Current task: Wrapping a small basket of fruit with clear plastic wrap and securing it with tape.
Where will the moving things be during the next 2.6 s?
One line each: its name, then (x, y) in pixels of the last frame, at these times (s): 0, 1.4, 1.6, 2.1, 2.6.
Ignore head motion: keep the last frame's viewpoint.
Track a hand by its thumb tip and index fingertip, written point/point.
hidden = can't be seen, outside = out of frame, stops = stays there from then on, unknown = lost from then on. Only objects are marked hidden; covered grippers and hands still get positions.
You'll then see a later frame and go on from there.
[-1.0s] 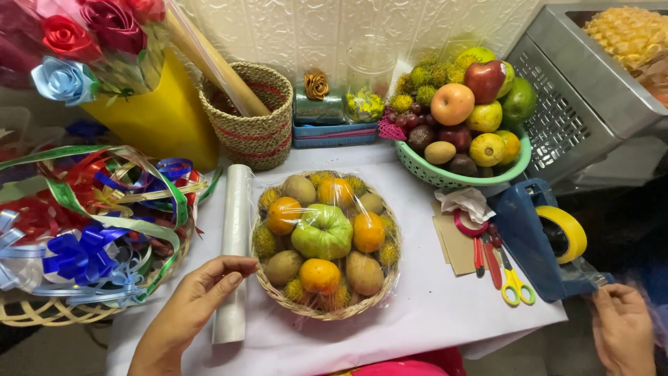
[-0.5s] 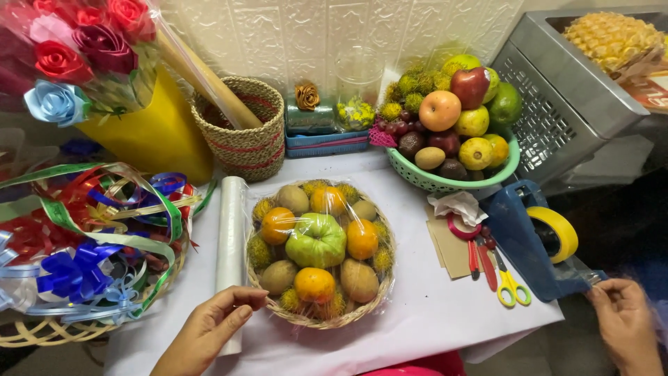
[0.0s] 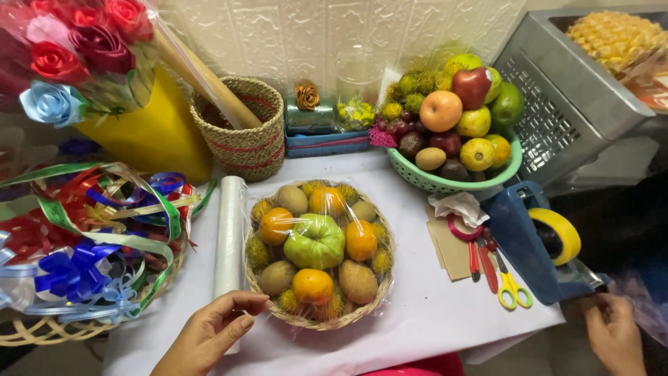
strip of clear adhesive tape: (597, 296) (344, 359) (350, 363) (346, 370) (344, 356)
left hand: (249, 318)/(266, 300) (343, 372)/(345, 372) (347, 372)/(349, 370) (341, 369)/(341, 371) (337, 375)/(344, 353)
right hand: (592, 307)/(597, 301) outside/(352, 356) (366, 370)/(355, 331) (346, 366)/(350, 357) (349, 352)/(351, 353)

